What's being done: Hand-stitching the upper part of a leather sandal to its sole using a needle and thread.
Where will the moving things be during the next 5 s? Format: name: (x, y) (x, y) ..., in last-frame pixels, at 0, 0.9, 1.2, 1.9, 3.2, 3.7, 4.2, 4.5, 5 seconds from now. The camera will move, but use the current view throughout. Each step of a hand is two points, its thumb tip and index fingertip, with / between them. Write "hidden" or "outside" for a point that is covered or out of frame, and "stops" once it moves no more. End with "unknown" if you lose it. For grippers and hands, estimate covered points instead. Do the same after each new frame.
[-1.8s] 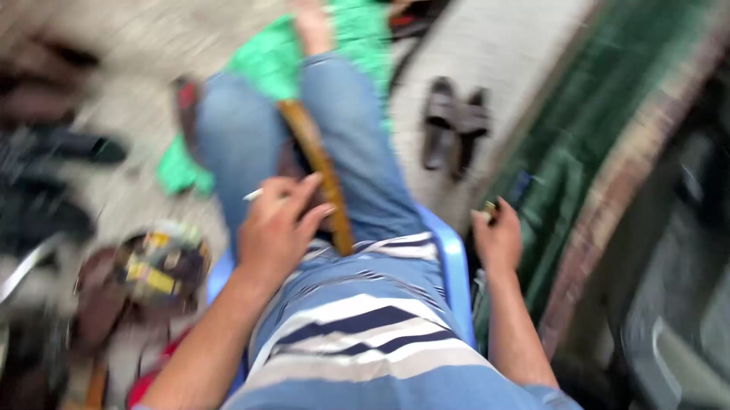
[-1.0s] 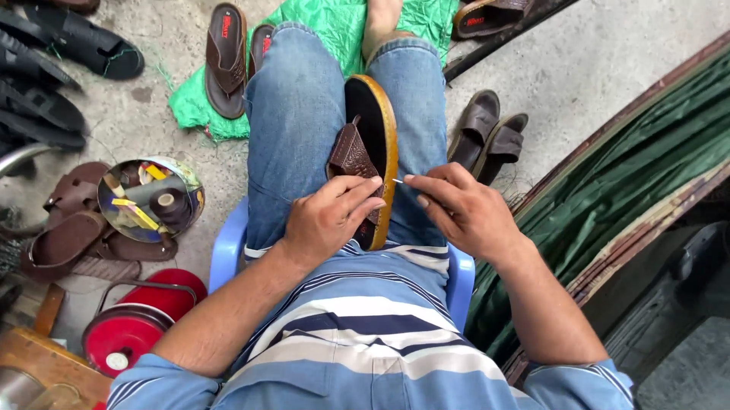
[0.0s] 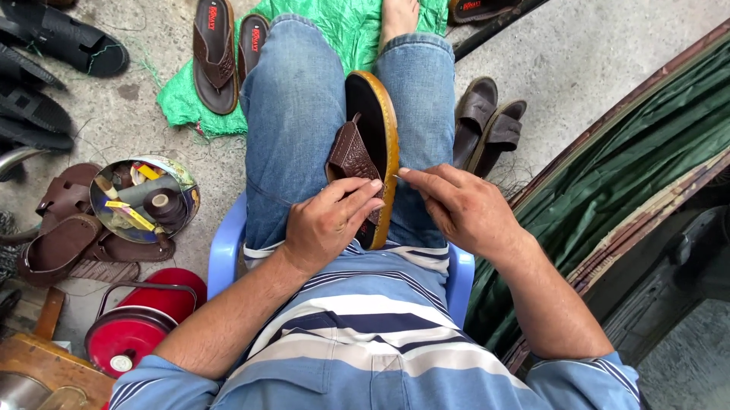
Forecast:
brown leather sandal with tan sole: (368, 157) (362, 154) (364, 152) (387, 166) (380, 169) (373, 170) (372, 170) (372, 170) (374, 165)
small stitching awl: (413, 181) (407, 181) (405, 181) (418, 198) (430, 202) (400, 205) (629, 162) (425, 184) (430, 190)
dark stitching thread: (269, 194) (269, 194) hidden hidden (388, 187) (366, 193) (352, 197) (398, 188) (390, 184)
left hand: (376, 200)/(382, 179) (380, 197)/(383, 179) (379, 194)/(380, 180) (377, 200)/(370, 202) (379, 196)/(379, 175) (360, 214)/(365, 181) (334, 212)/(331, 204) (361, 267)/(379, 278) (371, 189)/(381, 178)
right hand: (422, 193)/(402, 176) (415, 192)/(396, 176) (409, 188)/(394, 177) (416, 204)/(411, 192) (413, 211)/(410, 182) (390, 206)/(380, 197) (641, 148)/(648, 110) (406, 182)/(410, 177) (404, 189)/(404, 185)

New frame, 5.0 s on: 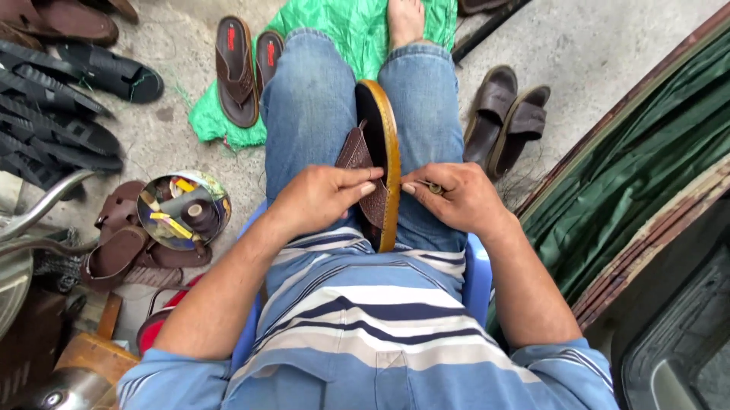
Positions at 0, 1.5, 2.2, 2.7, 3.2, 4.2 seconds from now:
brown leather sandal with tan sole: (373, 164) (376, 162) (375, 159) (383, 162) (376, 162) (406, 177)
small stitching awl: (429, 186) (417, 183) (416, 184) (420, 185) (439, 180) (563, 267)
left hand: (371, 188)/(382, 177) (393, 190)/(399, 180) (374, 208)/(375, 208) (383, 189)/(395, 163) (378, 203)/(379, 168) (408, 200)/(404, 166)
right hand: (403, 186)/(403, 182) (427, 197)/(405, 176) (416, 197)/(402, 183) (432, 207)/(410, 182) (416, 182)/(416, 178) (563, 256)/(556, 248)

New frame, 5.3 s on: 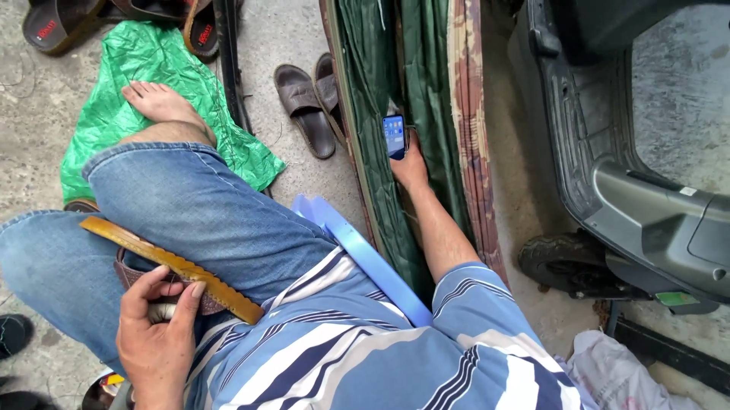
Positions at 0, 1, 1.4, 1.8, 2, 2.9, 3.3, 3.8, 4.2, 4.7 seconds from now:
brown leather sandal with tan sole: (171, 273) (143, 282) (140, 291) (137, 288) (137, 286) (143, 286) (134, 289) (132, 296) (114, 309) (119, 302)
small stitching awl: hidden (291, 215) (184, 288) (155, 306) (156, 307) (194, 261) (194, 259) (138, 294) (156, 283) (161, 281)
dark stitching thread: hidden hidden (146, 306) (131, 323) (132, 326) (149, 296) (157, 284) hidden hidden hidden
left hand: (197, 286)/(162, 268) (162, 315)/(128, 294) (155, 330)/(117, 304) (149, 334)/(113, 309) (153, 350)/(121, 330) (126, 374)/(145, 360) (155, 321)/(145, 288) (146, 319)/(143, 305) outside (141, 314)/(125, 306)
right hand: (385, 152)/(411, 128) (271, 228)/(260, 209) (164, 304)/(165, 297) (143, 319)/(129, 321) (144, 321)/(132, 318) (188, 267)/(162, 257) (175, 277)/(170, 274) (129, 313)/(126, 301) (176, 280)/(139, 284) (184, 278)/(146, 288)

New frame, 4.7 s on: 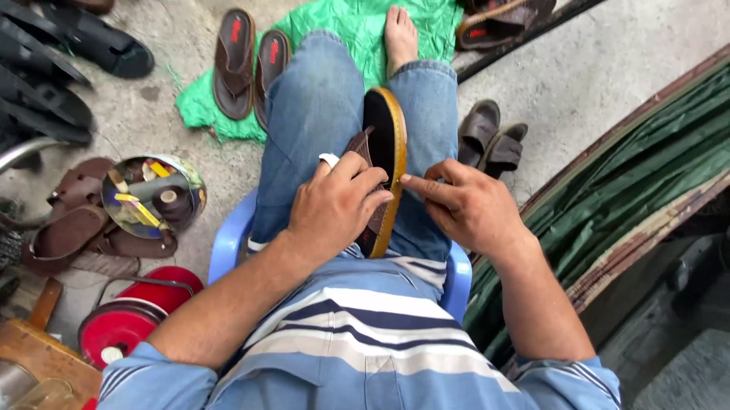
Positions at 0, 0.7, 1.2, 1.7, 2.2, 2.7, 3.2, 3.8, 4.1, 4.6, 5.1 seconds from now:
small stitching awl: (415, 187) (414, 181) (416, 184) (416, 184) (454, 200) (416, 199) (625, 157) (437, 190) (450, 190) (440, 182) (421, 184)
dark stitching thread: hidden hidden hidden hidden (401, 185) (377, 185) (378, 184) (401, 181) (403, 183) (379, 176) hidden
left hand: (390, 195)/(384, 178) (392, 191)/(397, 187) (371, 202)/(369, 204) (383, 181)/(396, 165) (383, 185)/(383, 171) (370, 205)/(369, 173) (358, 203)/(345, 201) (399, 201)/(386, 168) (382, 187)/(390, 169) (67, 103)/(66, 96) (395, 191)/(390, 190)
right hand: (426, 200)/(404, 181) (421, 194)/(406, 177) (422, 198)/(405, 179) (416, 194)/(404, 177) (428, 210)/(424, 178) (400, 201)/(388, 186) (639, 139)/(640, 109) (410, 188)/(411, 183) (419, 192)/(425, 189) (454, 196)/(431, 173) (432, 199)/(412, 178)

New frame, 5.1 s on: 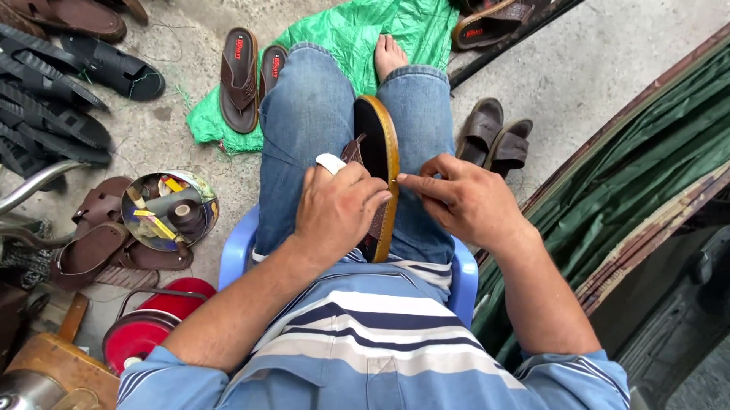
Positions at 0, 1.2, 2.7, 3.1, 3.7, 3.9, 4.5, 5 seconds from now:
small stitching awl: (412, 186) (408, 180) (568, 153) (427, 186) (430, 179) (443, 179) (414, 183) (414, 180)
dark stitching thread: hidden hidden hidden (378, 184) (393, 177) (396, 179) (368, 176) hidden
left hand: (386, 194)/(382, 193) (387, 185)/(395, 181) (345, 167)/(354, 162) (338, 213)/(334, 214) (376, 184)/(385, 176) (381, 195)/(388, 171) (277, 159)/(296, 140) (388, 186)/(386, 185)
right hand: (423, 199)/(402, 180) (412, 191)/(396, 175) (579, 134)/(574, 134) (415, 184)/(415, 152) (401, 178)/(405, 175) (412, 187)/(416, 182) (428, 192)/(404, 176) (424, 195)/(402, 175)

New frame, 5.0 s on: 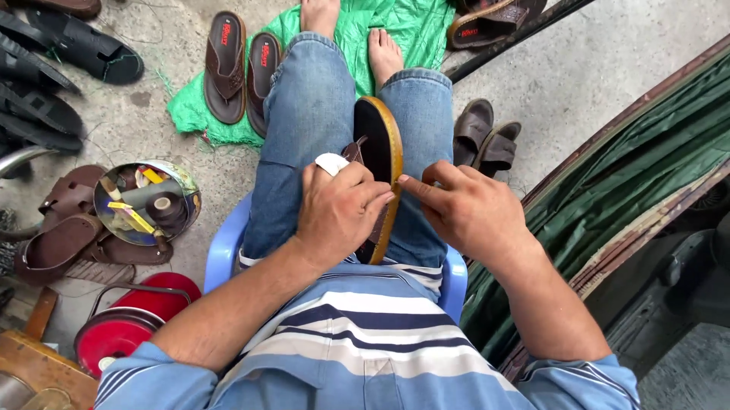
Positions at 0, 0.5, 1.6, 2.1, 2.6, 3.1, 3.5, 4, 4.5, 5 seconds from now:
brown leather sandal with tan sole: (376, 178) (373, 177) (378, 182) (372, 177) (364, 176) (369, 211) (379, 188) (379, 189) (382, 182) (386, 177)
small stitching awl: (415, 188) (409, 184) (448, 198) (406, 201) (422, 199) (437, 198) (443, 198) (491, 188) (421, 188) (422, 187)
dark stitching thread: hidden hidden (398, 186) (363, 189) (366, 188) (384, 188) (398, 187) (381, 186) hidden hidden
left hand: (389, 194)/(386, 192) (385, 193)/(384, 190) (380, 181)/(385, 167) (357, 207)/(360, 174) (345, 191)/(336, 188) (338, 247)/(355, 255) (371, 191)/(386, 178) (40, 90)/(30, 71) (393, 195)/(390, 188) (398, 191)/(401, 188)
right hand: (424, 204)/(404, 183) (410, 194)/(395, 178) (449, 209)/(436, 178) (392, 206)/(381, 195) (619, 138)/(633, 130) (409, 191)/(410, 185) (414, 193)/(413, 186) (486, 197)/(472, 166) (433, 209)/(412, 184) (431, 199)/(412, 180)

